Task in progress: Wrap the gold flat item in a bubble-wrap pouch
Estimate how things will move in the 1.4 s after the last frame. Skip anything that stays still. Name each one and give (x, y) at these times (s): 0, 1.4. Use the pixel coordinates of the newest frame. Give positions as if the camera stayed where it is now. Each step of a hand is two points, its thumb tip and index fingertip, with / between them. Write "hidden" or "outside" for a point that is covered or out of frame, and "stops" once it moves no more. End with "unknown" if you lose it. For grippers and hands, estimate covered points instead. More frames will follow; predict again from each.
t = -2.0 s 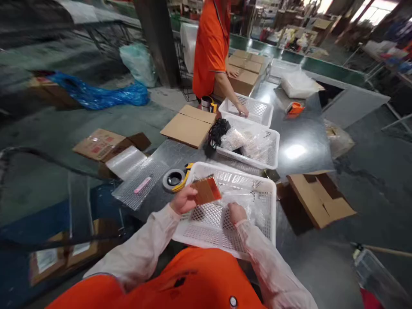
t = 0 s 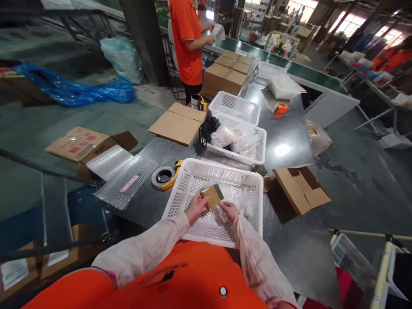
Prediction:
gold flat square case: (212, 196) (192, 183)
clear bubble-wrap pouch: (225, 209) (208, 204)
left hand: (212, 195)/(208, 193) (189, 184)/(188, 178)
right hand: (216, 200)/(216, 206) (209, 209)/(212, 206)

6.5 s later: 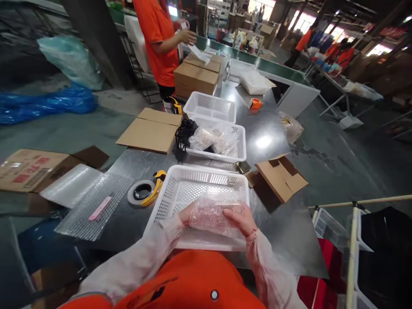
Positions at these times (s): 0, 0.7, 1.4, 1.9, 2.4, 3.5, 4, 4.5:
clear bubble-wrap pouch: (215, 216) (206, 136) (199, 140) stops
clear bubble-wrap pouch: hidden (234, 207) (228, 201) (206, 192) (225, 194) (274, 229) hidden hidden
dark gold flat square case: (244, 167) (244, 167) (244, 167) (244, 167) (244, 167) (249, 170) (249, 186) (249, 213)
left hand: (213, 203)/(216, 202) (213, 134)/(207, 124) (226, 198)/(223, 198) (210, 182)/(205, 183) (220, 179)/(222, 189) (264, 172)/(262, 172) unknown
right hand: (228, 211)/(230, 199) (253, 184)/(252, 186) (242, 193)/(242, 195) (212, 208)/(223, 185) (230, 208)/(230, 204) (266, 245)/(266, 243) unknown

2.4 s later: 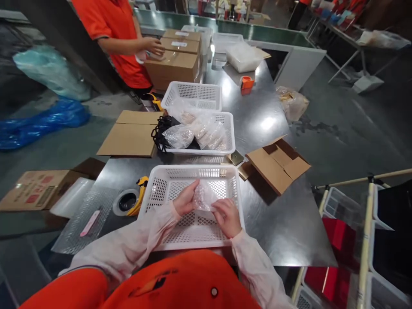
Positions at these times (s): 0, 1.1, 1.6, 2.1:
clear bubble-wrap pouch: (206, 196) (274, 222) hidden hidden
dark gold flat square case: (236, 158) (243, 161) (241, 180) (237, 213)
left hand: (202, 178)/(205, 190) (258, 161)/(256, 161) unknown
right hand: (211, 212)/(213, 206) (266, 240)/(265, 238) unknown

